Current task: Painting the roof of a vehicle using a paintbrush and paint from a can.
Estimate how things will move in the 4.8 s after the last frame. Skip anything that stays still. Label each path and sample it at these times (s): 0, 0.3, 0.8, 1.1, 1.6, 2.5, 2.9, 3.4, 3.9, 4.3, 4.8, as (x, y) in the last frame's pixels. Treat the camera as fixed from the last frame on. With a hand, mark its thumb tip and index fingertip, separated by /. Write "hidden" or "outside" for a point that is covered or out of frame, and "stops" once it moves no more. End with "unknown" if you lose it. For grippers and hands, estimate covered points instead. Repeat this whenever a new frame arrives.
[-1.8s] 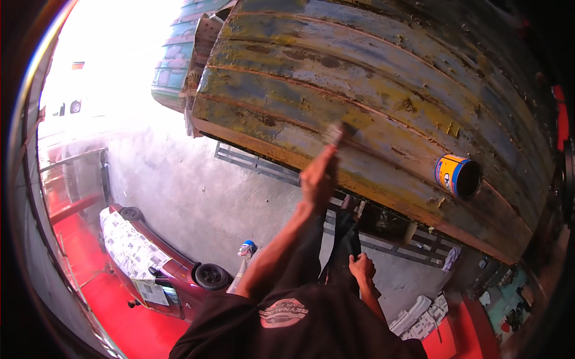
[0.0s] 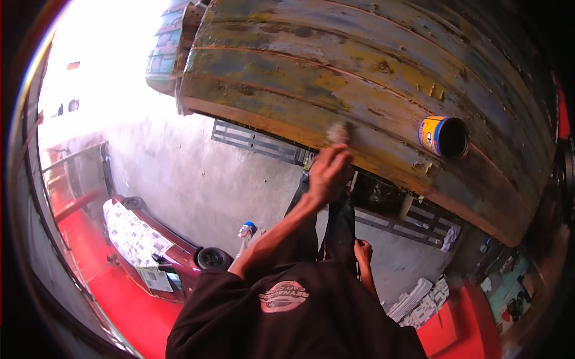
paintbrush: (340, 139) (288, 124) (311, 128) (377, 152) (406, 166) (444, 180) (365, 129) (451, 126) (443, 120) (381, 102) (346, 89)
left hand: (335, 158)/(339, 152) (273, 129)/(273, 120) (321, 151)/(324, 145) (366, 168)/(371, 162) (404, 187)/(411, 183) (434, 189)/(441, 183) (346, 123)/(348, 114) (454, 128)/(451, 120) (441, 92)/(432, 101) (358, 74)/(359, 79) (336, 93)/(332, 91)
right hand: (355, 239)/(356, 241) (358, 238)/(359, 241) (355, 239)/(358, 241) (353, 238)/(355, 240) (350, 238)/(350, 241) (347, 239)/(346, 240) (347, 239)/(346, 240) (346, 239)/(345, 240) (346, 238)/(345, 239) (414, 212)/(429, 208) (421, 150)/(471, 139)

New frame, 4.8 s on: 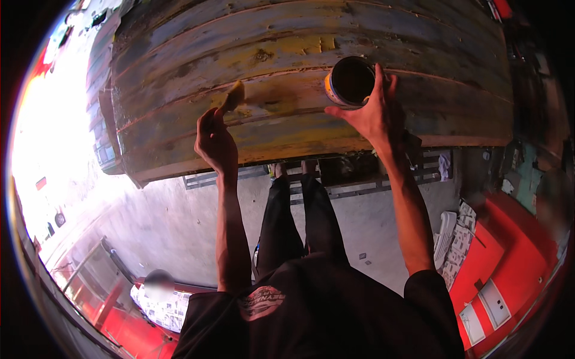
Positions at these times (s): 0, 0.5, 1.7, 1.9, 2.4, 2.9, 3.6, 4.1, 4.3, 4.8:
paintbrush: (228, 102) (270, 108) (348, 89) (353, 86) (301, 82) (214, 107) (209, 108) (327, 103) (320, 113) (311, 128)
yellow and blue paint can: (350, 83) (363, 81) (436, 93) stops
left hand: (220, 112)/(218, 112) (259, 116)/(256, 114) (342, 92)/(338, 94) (337, 85)/(336, 85) (293, 94)/(296, 88) (204, 107)/(207, 111) (200, 119)/(202, 114) (326, 120)/(325, 115) (303, 125)/(303, 119) (306, 141)/(306, 137)
right hand: (332, 110)/(380, 66) (358, 95)/(393, 66) (408, 155)/(422, 148) (398, 149)/(410, 142) (438, 134)/(435, 144) (427, 130)/(435, 138) (443, 149)/(441, 141) (451, 155)/(448, 146) (450, 152)/(446, 144) (447, 141)/(443, 141)

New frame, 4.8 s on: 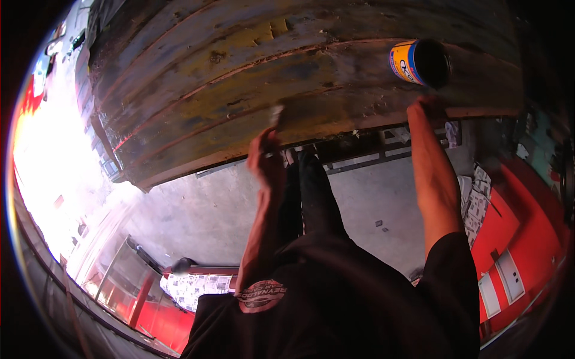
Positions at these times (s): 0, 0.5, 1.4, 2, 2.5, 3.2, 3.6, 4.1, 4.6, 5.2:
paintbrush: (275, 121) (303, 115) (349, 63) (317, 61) (178, 119) (308, 118) (299, 133) (325, 144) (244, 138) (175, 162)
left hand: (272, 136)/(271, 131) (291, 122)/(290, 119) (339, 49)/(336, 52) (320, 84)/(323, 73) (178, 128)/(182, 127) (289, 131)/(285, 123) (303, 163)/(302, 156) (312, 164)/(312, 154) (252, 160)/(248, 152) (166, 169)/(169, 166)
right hand: (447, 111)/(443, 110) (443, 101)/(442, 109) (431, 98)/(432, 113) (430, 96)/(432, 110) (425, 89)/(429, 101) (429, 91)/(433, 103) (426, 91)/(429, 103) (428, 97)/(432, 109) (423, 87)/(427, 97) (415, 80)/(419, 87)

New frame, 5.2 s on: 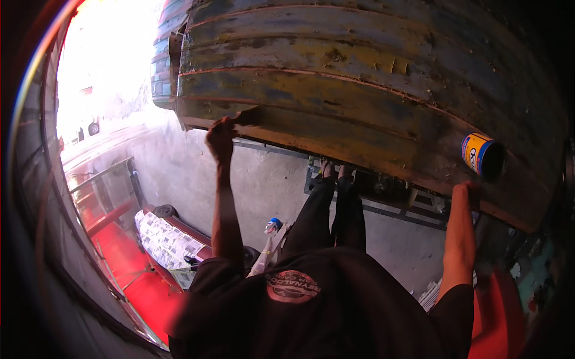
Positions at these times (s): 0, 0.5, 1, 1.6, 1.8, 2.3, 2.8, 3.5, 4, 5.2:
paintbrush: (243, 118) (390, 96) (497, 155) (486, 142) (480, 131) (374, 64) (334, 56) (215, 51) (251, 58) (253, 40)
left hand: (231, 119)/(234, 119) (367, 88)/(371, 91) (501, 153)/(497, 142) (488, 124)/(479, 128) (474, 102)/(466, 110) (354, 46)/(356, 54) (327, 48)/(320, 56) (209, 46)/(205, 53) (235, 52)/(238, 59) (259, 40)/(255, 46)

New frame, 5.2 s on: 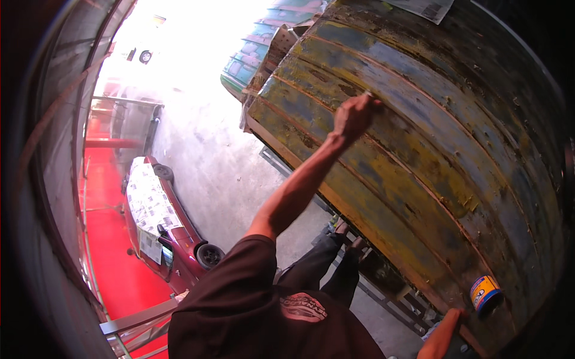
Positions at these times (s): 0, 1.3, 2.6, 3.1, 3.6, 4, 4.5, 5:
paintbrush: (372, 101) (444, 171) (439, 199) (324, 101) (354, 143) (332, 136) (456, 245) (478, 240)
left hand: (377, 105)/(370, 107) (438, 169)/(436, 166) (426, 190)/(430, 191) (319, 98)/(312, 102) (330, 122)/(334, 128) (323, 144)/(322, 143) (446, 240)/(445, 236) (479, 238)/(473, 235)
right hand: (470, 302)/(470, 293) (451, 308)/(447, 311) (453, 318)/(458, 313) (451, 318)/(457, 316) (453, 322)/(458, 319) (452, 324)/(457, 321) (448, 319)/(453, 316) (449, 317)/(452, 314)

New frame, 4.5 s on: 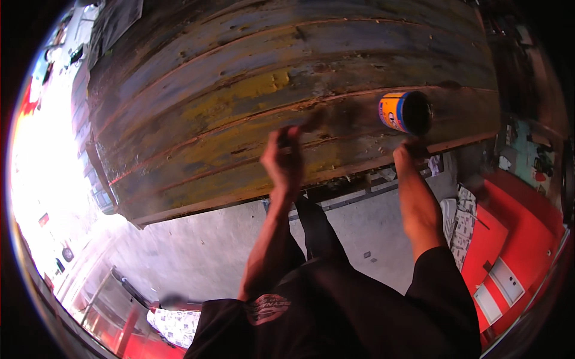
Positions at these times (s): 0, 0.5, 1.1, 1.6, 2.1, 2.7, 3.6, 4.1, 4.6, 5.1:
paintbrush: (307, 124) (324, 94) (322, 90) (318, 93) (333, 101) (339, 108) (264, 135) (362, 95) (421, 102) (408, 94)
left hand: (290, 134)/(287, 133) (322, 92)/(315, 97) (323, 84)/(314, 94) (302, 75)/(302, 81) (312, 85)/(312, 94) (327, 113)/(326, 109) (252, 136)/(251, 140) (309, 83)/(317, 84) (427, 101)/(416, 94) (413, 85)/(403, 92)
right hand: (424, 152)/(425, 146) (420, 153)/(419, 147) (395, 141)/(397, 148) (412, 146)/(410, 150) (410, 146)/(406, 152) (405, 137)/(413, 148) (405, 124)/(406, 129) (404, 131)/(403, 136) (413, 148)/(408, 153) (412, 140)/(411, 147)

